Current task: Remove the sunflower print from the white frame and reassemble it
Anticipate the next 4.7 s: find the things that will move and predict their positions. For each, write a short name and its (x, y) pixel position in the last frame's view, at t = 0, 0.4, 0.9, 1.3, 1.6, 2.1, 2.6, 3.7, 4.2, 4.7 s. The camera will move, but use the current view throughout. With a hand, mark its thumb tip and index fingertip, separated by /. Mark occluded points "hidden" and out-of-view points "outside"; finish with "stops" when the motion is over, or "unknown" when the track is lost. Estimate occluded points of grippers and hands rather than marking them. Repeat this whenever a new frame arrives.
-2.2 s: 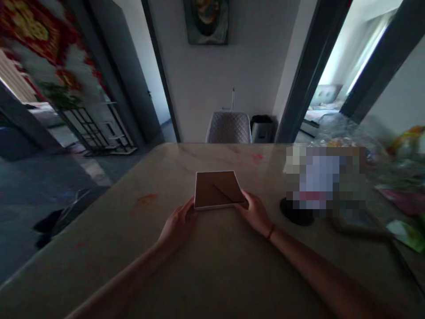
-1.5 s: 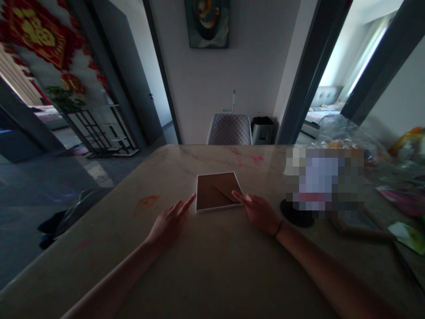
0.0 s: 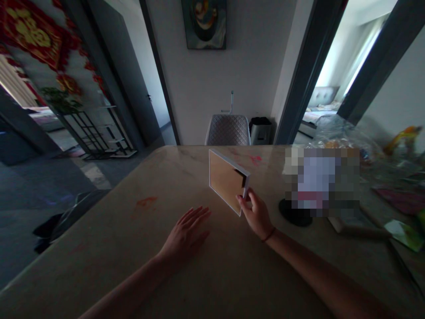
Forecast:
white picture frame: (227, 181) (218, 197) (215, 195) (215, 195) (216, 188) (216, 188) (216, 188) (216, 190) stops
sunflower print: hidden (218, 196) (215, 194) (215, 194) (216, 187) (216, 187) (216, 187) (216, 189) (214, 194) (213, 190)
left hand: (207, 232)/(211, 213) (202, 228)/(198, 201) (192, 217)/(193, 204) (190, 218)/(193, 217) (191, 210)/(193, 215) (171, 202)/(174, 231) (193, 213)/(185, 199) (192, 212)/(192, 199) (195, 219)/(196, 211) (194, 218)/(192, 197)
right hand: (239, 198)/(239, 196) (226, 220)/(220, 208) (237, 209)/(235, 201) (235, 214)/(235, 212) (235, 210)/(234, 200) (248, 190)/(254, 218) (245, 193)/(242, 192) (238, 202)/(238, 191) (237, 203)/(235, 199) (232, 206)/(233, 207)

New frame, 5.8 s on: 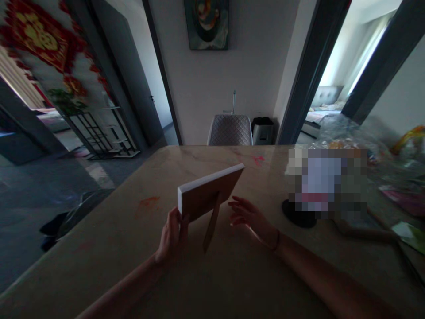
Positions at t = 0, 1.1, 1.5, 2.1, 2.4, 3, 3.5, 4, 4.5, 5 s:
white picture frame: hidden (203, 194) (213, 194) (222, 206) (222, 208) stops
brown backing board with stand: hidden (203, 194) (213, 194) (222, 206) (222, 207) stops
right hand: (234, 207)/(232, 198) (228, 210)/(234, 206) (238, 202)/(241, 198) (244, 203)/(239, 197) (250, 195)/(244, 194) (232, 212)/(227, 201) stops

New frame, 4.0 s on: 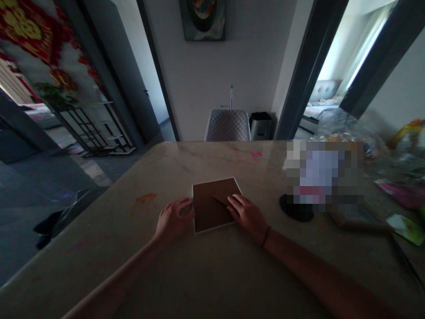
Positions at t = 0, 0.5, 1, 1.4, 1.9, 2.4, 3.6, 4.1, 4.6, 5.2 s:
white picture frame: (217, 205) (217, 205) (216, 205) (216, 205) (218, 205) (225, 202) (209, 209) (205, 209) (205, 205) (206, 202)
brown backing board with stand: (217, 205) (217, 204) (216, 204) (216, 204) (213, 205) (201, 209) (251, 182) (253, 182) stops
sunflower print: hidden hidden hidden hidden hidden (233, 190) (209, 209) (205, 209) (205, 205) (206, 202)
left hand: (193, 210)/(193, 202) (192, 211)/(192, 207) (192, 218)/(192, 203) (191, 220)/(195, 202) (189, 222)/(197, 205) (196, 230)/(201, 216) (180, 215)/(186, 203) (183, 206)/(185, 203) (202, 230)/(201, 205) (209, 234)/(210, 209)
right hand: (229, 208)/(226, 198) (230, 207)/(227, 197) (230, 207)/(227, 197) (230, 207)/(226, 196) (228, 208)/(224, 198) (218, 212)/(214, 202) (259, 188)/(257, 182) (248, 190)/(250, 187) (227, 211)/(230, 207) (232, 203)/(229, 195)

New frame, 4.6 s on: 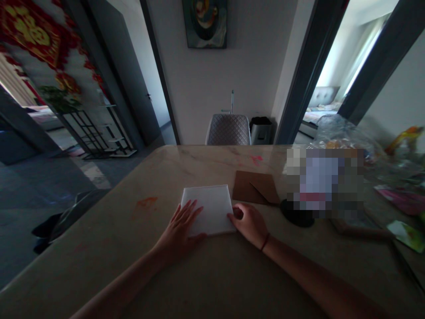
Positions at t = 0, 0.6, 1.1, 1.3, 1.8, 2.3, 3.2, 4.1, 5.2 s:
sunflower print: (207, 209) (207, 207) (212, 205) (212, 205) (211, 206) (210, 204) (211, 208) (198, 201) (179, 195)
left hand: (203, 235)/(202, 209) (210, 239)/(211, 214) (211, 236)/(212, 210) (209, 233)/(212, 210) (211, 234)/(212, 212) (211, 229)/(208, 213) (218, 232)/(214, 224) (186, 206)/(187, 209) (156, 201)/(157, 202)
right hand: (228, 216)/(231, 211) (233, 207)/(230, 200) (239, 199)/(228, 199) (238, 200)/(227, 200) (235, 202)/(229, 200) (233, 203)/(227, 200) (223, 208)/(228, 199) (229, 211)/(232, 196) (235, 207)/(234, 199)

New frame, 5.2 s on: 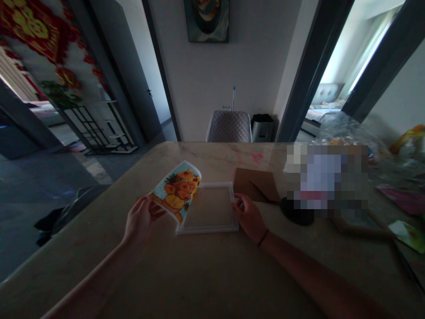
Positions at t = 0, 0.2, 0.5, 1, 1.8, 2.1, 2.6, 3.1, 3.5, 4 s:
white picture frame: (209, 207) (209, 207) (210, 207) (208, 211) (208, 211) (208, 211) (208, 211) (208, 211) (208, 211) (202, 199)
sunflower print: (178, 191) (179, 191) (178, 188) (193, 194) (214, 200) (220, 194) (212, 189) (212, 193) (195, 184) (178, 178)
left hand: (154, 197)/(155, 198) (155, 197)/(157, 195) (155, 196)/(157, 193) (178, 200)/(180, 198) (184, 201)/(187, 199) (202, 221)/(198, 197) (189, 212)/(198, 206) (195, 213)/(193, 214) (184, 205)/(183, 203) (171, 200)/(170, 196)
right hand: (234, 204)/(233, 196) (234, 204)/(233, 196) (235, 204)/(232, 197) (232, 199)/(228, 199) (233, 198)/(229, 189) (237, 195)/(233, 184) (237, 193)/(233, 187) (233, 199)/(231, 200) (225, 218)/(226, 211) (227, 218)/(222, 216)

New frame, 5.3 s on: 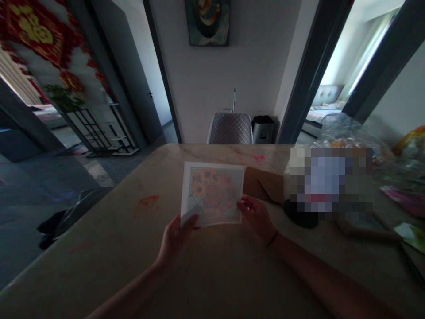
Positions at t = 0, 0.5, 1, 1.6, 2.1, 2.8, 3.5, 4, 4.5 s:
sunflower print: (212, 194) (225, 209) (221, 192) (222, 202) (221, 191) (219, 190) (230, 185) (228, 192) (222, 202)
left hand: (198, 217)/(197, 218) (195, 232)/(203, 214) (198, 226)/(205, 215) (195, 217)/(191, 228) (192, 212)/(193, 214) (195, 215)/(196, 219) (179, 206)/(184, 206) (189, 217)/(191, 204) (189, 221)/(195, 206)
right hand: (238, 202)/(236, 200) (220, 239)/(219, 211) unknown

